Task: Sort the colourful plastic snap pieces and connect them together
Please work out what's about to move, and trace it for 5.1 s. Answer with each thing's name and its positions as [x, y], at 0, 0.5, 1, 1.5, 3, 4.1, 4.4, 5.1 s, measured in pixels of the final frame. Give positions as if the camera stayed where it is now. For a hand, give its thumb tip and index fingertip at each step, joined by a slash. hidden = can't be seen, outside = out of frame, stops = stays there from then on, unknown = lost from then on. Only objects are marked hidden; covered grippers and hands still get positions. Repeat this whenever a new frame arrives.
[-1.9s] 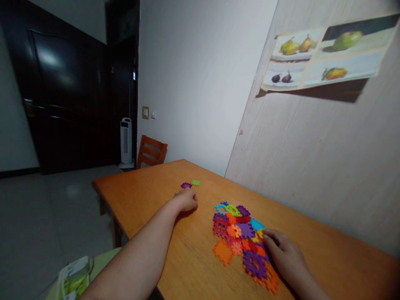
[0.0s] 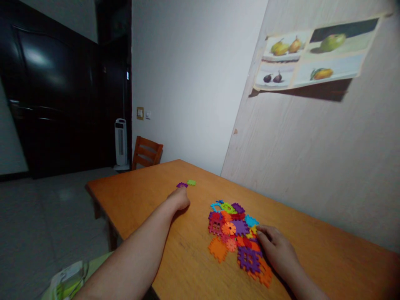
purple square snap piece: [181, 185] [181, 185] [181, 185] [181, 185] [207, 206] [209, 200] [214, 206] [214, 206]
left hand: [185, 204]/[187, 199] [186, 176]/[187, 180] [182, 193]/[179, 190] [200, 186]/[199, 189] [199, 187]/[199, 193] [207, 200]/[206, 204] [205, 187]/[207, 188] [198, 188]/[193, 180]

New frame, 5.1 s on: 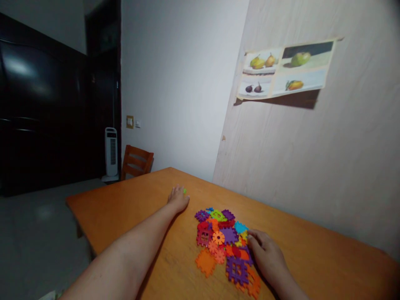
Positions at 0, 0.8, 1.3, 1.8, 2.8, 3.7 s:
green square snap piece: [184, 191] [185, 194] [216, 218] [216, 218] [216, 218] [210, 225]
pile of colourful snap pieces: [224, 245] [224, 245] [224, 245] [224, 245] [222, 245] [219, 252]
left hand: [188, 197]/[184, 188] [189, 196]/[185, 190] [203, 186]/[201, 192] [200, 196]/[200, 204] [206, 199]/[210, 202] [214, 210]/[209, 212]
right hand: [251, 237]/[247, 235] [250, 238]/[245, 236] [249, 237]/[245, 236] [252, 235]/[249, 233] [223, 222]/[226, 215] [228, 264]/[231, 232]

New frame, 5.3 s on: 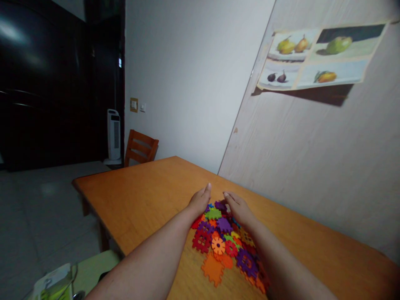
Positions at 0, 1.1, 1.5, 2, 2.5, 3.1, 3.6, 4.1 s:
light blue square snap piece: [247, 224] [247, 224] [247, 224] [247, 224] [247, 224] [241, 222] [266, 216] [263, 220]
left hand: [210, 185]/[212, 195] [231, 220]/[225, 219] [230, 210]/[227, 213] [227, 204]/[220, 211] [208, 186]/[205, 197] stops
right hand: [225, 194]/[220, 196] [243, 239]/[236, 232] [257, 228]/[247, 226] [244, 242]/[242, 236] [278, 231]/[271, 225] [240, 228]/[241, 224] [268, 215]/[266, 226] [270, 219]/[269, 216]

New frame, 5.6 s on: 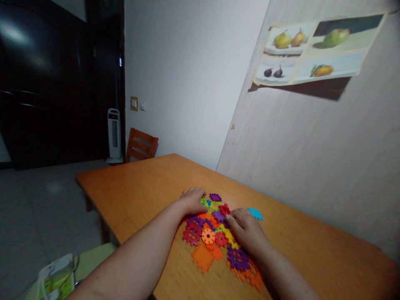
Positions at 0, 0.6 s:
left hand: [207, 211]/[206, 198] [202, 198]/[202, 196]

